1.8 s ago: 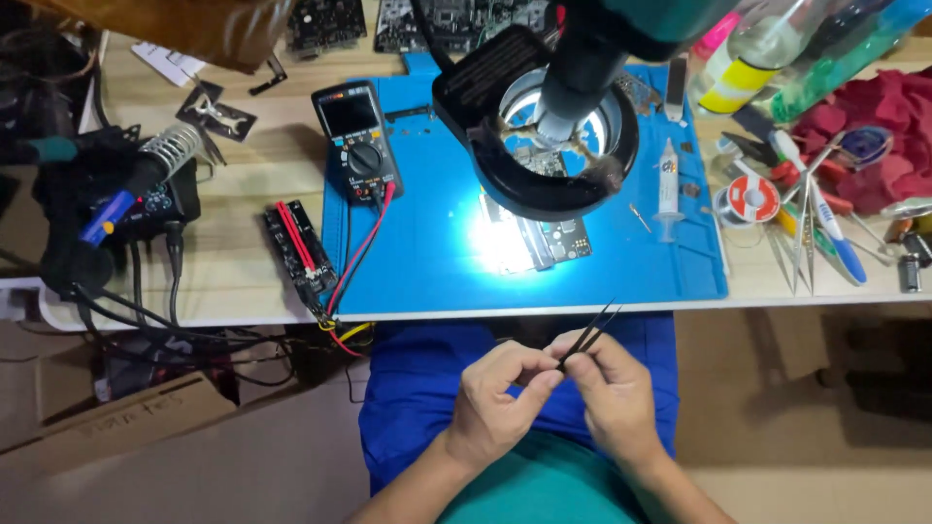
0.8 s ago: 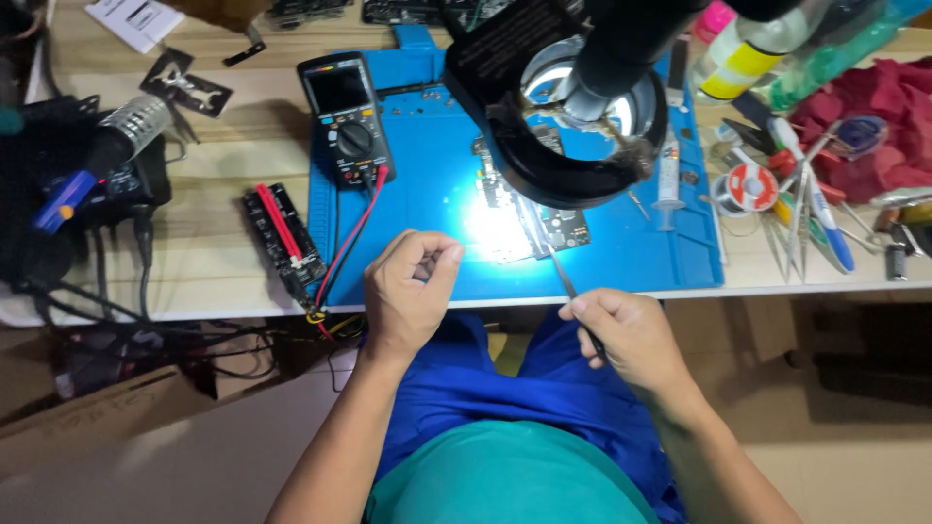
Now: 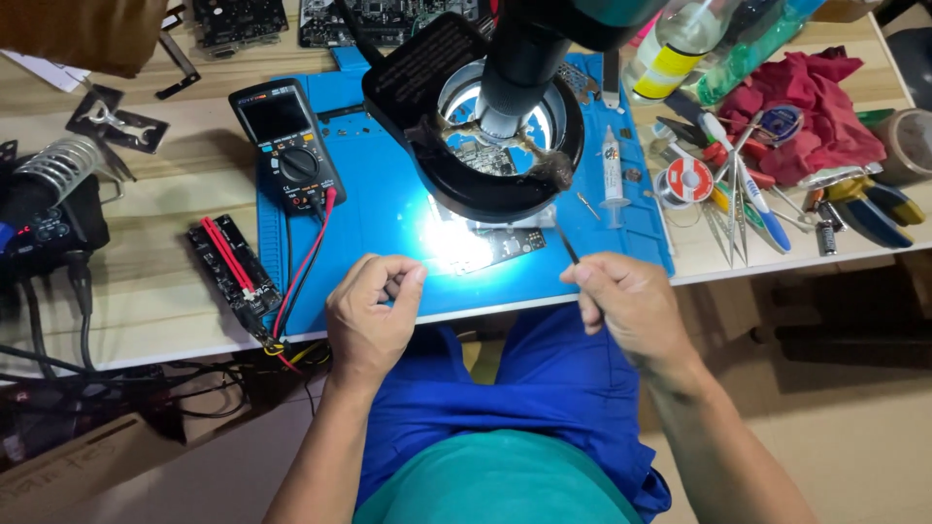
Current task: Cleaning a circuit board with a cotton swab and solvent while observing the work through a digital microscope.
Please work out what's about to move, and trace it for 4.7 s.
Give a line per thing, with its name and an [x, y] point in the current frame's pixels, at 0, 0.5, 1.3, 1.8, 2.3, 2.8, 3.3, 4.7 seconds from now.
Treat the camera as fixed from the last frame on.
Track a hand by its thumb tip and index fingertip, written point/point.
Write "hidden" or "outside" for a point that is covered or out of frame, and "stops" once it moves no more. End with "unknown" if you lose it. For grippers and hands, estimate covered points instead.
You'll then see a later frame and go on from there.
black tweezers: [575, 262] [621, 188] [599, 262] [623, 251] stops
graphics card circuit board: [481, 207] [481, 207] [481, 202] [489, 215] [485, 228] [487, 229] [487, 197] [487, 197]
dark plastic component strip: [517, 220] [591, 129] [562, 131] stops
clear solvent bottle with yellow label: [677, 51] [677, 51] [677, 51] [677, 51] [677, 51] [677, 51] [677, 51] [689, 33]
left hand: [422, 267]/[416, 273] [426, 269]/[420, 275] [428, 189]/[430, 163] [432, 167]/[425, 163] [403, 175]/[388, 195] [391, 224]/[389, 238] [393, 235]/[385, 234] [699, 75]/[669, 16]
right hand: [577, 265]/[566, 276] [620, 182]/[607, 186] [604, 271]/[602, 260] [623, 259]/[623, 245] [638, 249]/[639, 246] [664, 241]/[666, 241] [672, 222]/[655, 193] [679, 242]/[675, 243]

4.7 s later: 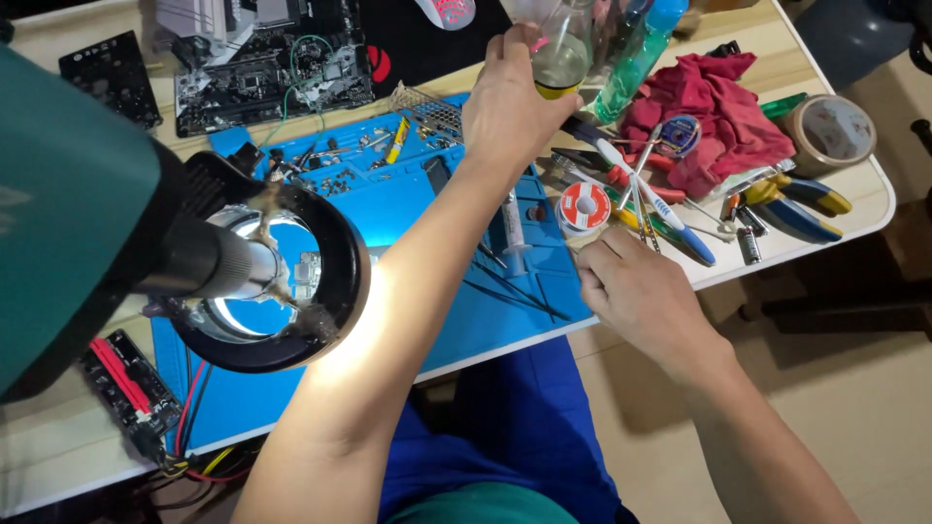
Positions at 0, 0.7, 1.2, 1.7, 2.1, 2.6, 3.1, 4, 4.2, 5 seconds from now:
graphics card circuit board: [342, 277] [342, 277] [342, 277] [342, 277] [342, 277] [342, 277] [342, 277] [342, 277] [328, 330] [332, 304]
clear solvent bottle with yellow label: [561, 55] [591, 83] [598, 117] [592, 121] [588, 122] [572, 57] [560, 57] [537, 84] stops
white cotton swab: [577, 245] [727, 174] [674, 133] [643, 143] [628, 137] [724, 101] [664, 240] [420, 341] [404, 316] [390, 307]
left hand: [581, 95]/[537, 42] [577, 131]/[569, 51] [557, 148]/[587, 55] [534, 110]/[587, 62] [536, 107]/[588, 66] [571, 99]/[551, 26] [576, 95]/[537, 47] [329, 334]/[296, 300] [339, 354]/[297, 302] [341, 335]/[306, 299]
right hand: [592, 269]/[588, 271] [798, 162]/[816, 169] [711, 129]/[702, 132] [664, 143]/[670, 143] [661, 141]/[671, 130] [770, 118]/[782, 129] [681, 265]/[682, 250] [450, 334]/[452, 331] [420, 308]/[417, 309] [410, 304]/[407, 304]

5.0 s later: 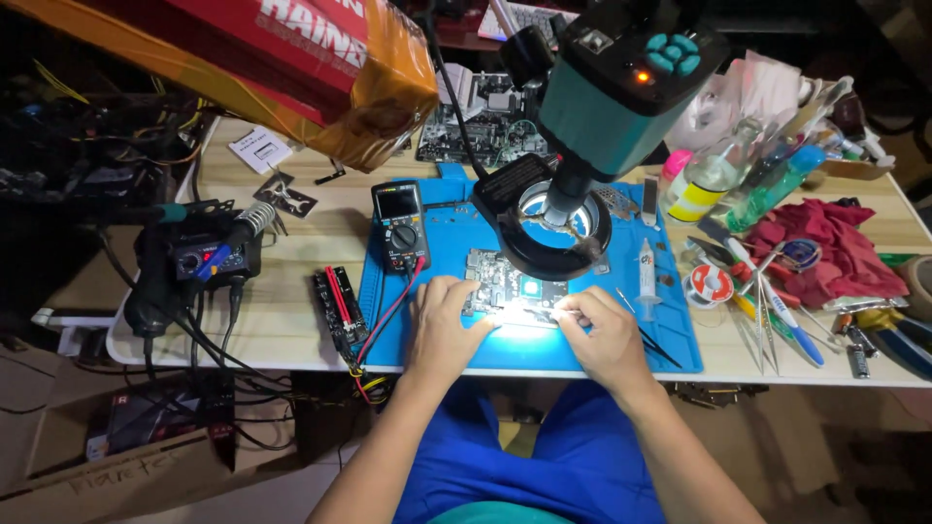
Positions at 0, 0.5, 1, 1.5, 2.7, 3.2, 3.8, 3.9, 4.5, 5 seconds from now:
white cotton swab: [545, 310] [542, 305] [536, 308] [533, 306] [529, 306] [528, 301] stops
left hand: [491, 325]/[477, 288] [477, 317]/[473, 289] [475, 316]/[469, 290] [472, 309]/[470, 295] [471, 306]/[467, 301] stops

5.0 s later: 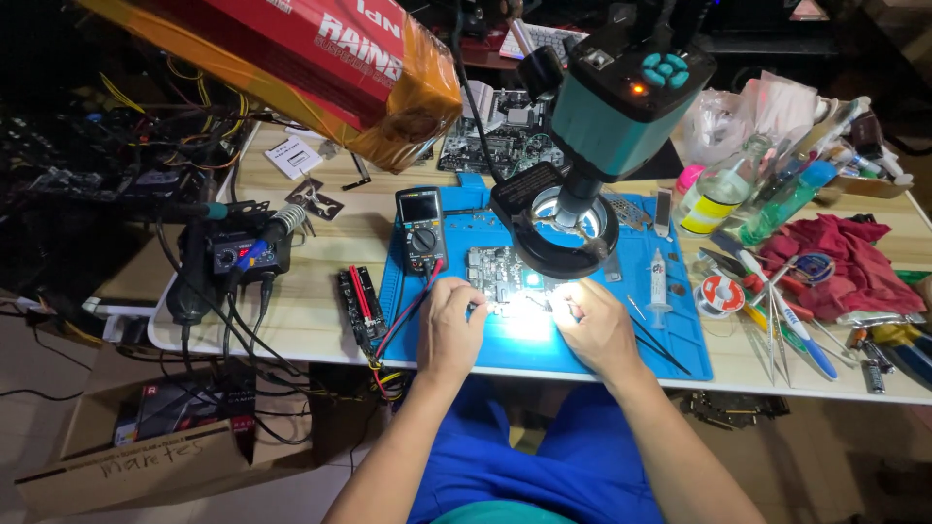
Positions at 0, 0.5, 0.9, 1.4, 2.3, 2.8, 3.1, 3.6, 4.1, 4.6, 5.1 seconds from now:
right hand: [567, 305]/[581, 320] [562, 305]/[573, 315] [558, 305]/[568, 314] [558, 306]/[566, 314] [558, 303]/[571, 316] [552, 304]/[557, 308] [554, 305]/[564, 312] [551, 304]/[560, 311] [550, 301]/[556, 307] [556, 306]/[563, 309] [558, 303]/[570, 314]

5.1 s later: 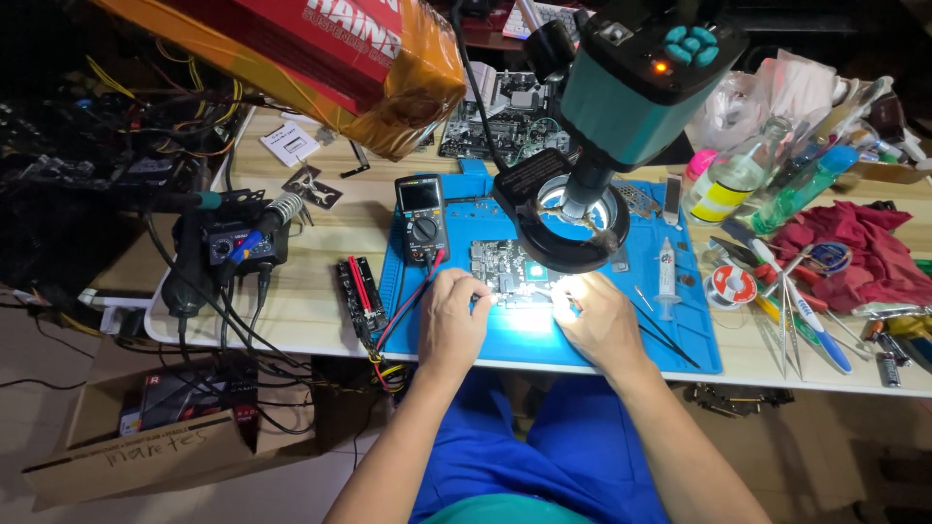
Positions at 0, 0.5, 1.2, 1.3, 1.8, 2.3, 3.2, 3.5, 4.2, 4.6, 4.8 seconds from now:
clear solvent bottle with yellow label: [732, 179] [732, 179] [732, 179] [732, 179] [732, 179] [732, 179] [732, 179] [732, 179] [755, 172] [763, 182] [770, 191]
white cotton swab: [542, 294] [547, 294] [537, 294] [536, 294] [536, 294] [536, 293] [627, 260] [719, 268] [855, 192] [856, 177] [831, 192]
left hand: [488, 300]/[483, 296] [487, 301]/[483, 298] [491, 301]/[483, 298] [492, 301]/[484, 298] [491, 302]/[484, 299] [492, 302]/[485, 299] [533, 281]/[530, 261] [668, 227]/[659, 188] [755, 210]/[748, 150] [739, 219]/[773, 149] [728, 213]/[780, 156]
right hand: [562, 294]/[575, 306] [566, 294]/[576, 309] [557, 295]/[561, 301] [555, 295]/[558, 296] [553, 293]/[560, 303] [557, 294]/[559, 297] [646, 270]/[635, 265] [738, 292]/[740, 278] [910, 190]/[898, 192] [913, 168]/[902, 167] [867, 180]/[854, 173]

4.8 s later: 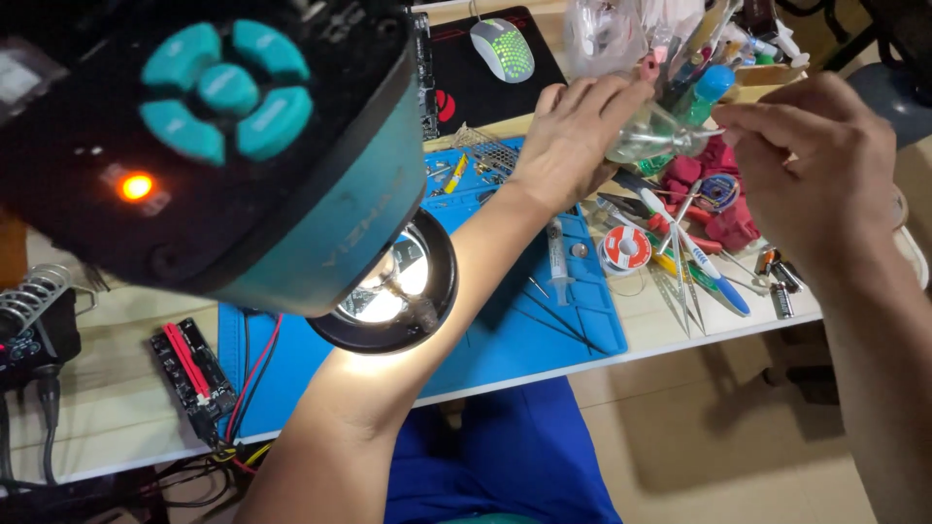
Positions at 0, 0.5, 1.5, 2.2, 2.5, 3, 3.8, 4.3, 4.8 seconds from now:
clear solvent bottle with yellow label: [644, 134] [641, 137] [621, 105] [591, 138] stops
white cotton swab: [703, 134] [677, 148] [764, 215] [459, 332] [446, 304] [438, 327] [434, 330] [436, 327] [438, 309]
left hand: [606, 163]/[647, 90] [583, 135]/[653, 87] [635, 151]/[599, 83] [368, 333]/[346, 274] [366, 334]/[351, 301] [375, 315]/[369, 305] [381, 298]/[365, 247] [359, 335]/[343, 246] [343, 345]/[327, 247]
right hand: [739, 114]/[725, 108] [733, 144]/[740, 140] [799, 237]/[803, 242] [480, 327]/[483, 322] [469, 305]/[470, 304] [458, 324]/[456, 326] [454, 325]/[458, 326] [460, 321]/[459, 322] [466, 308]/[461, 307]

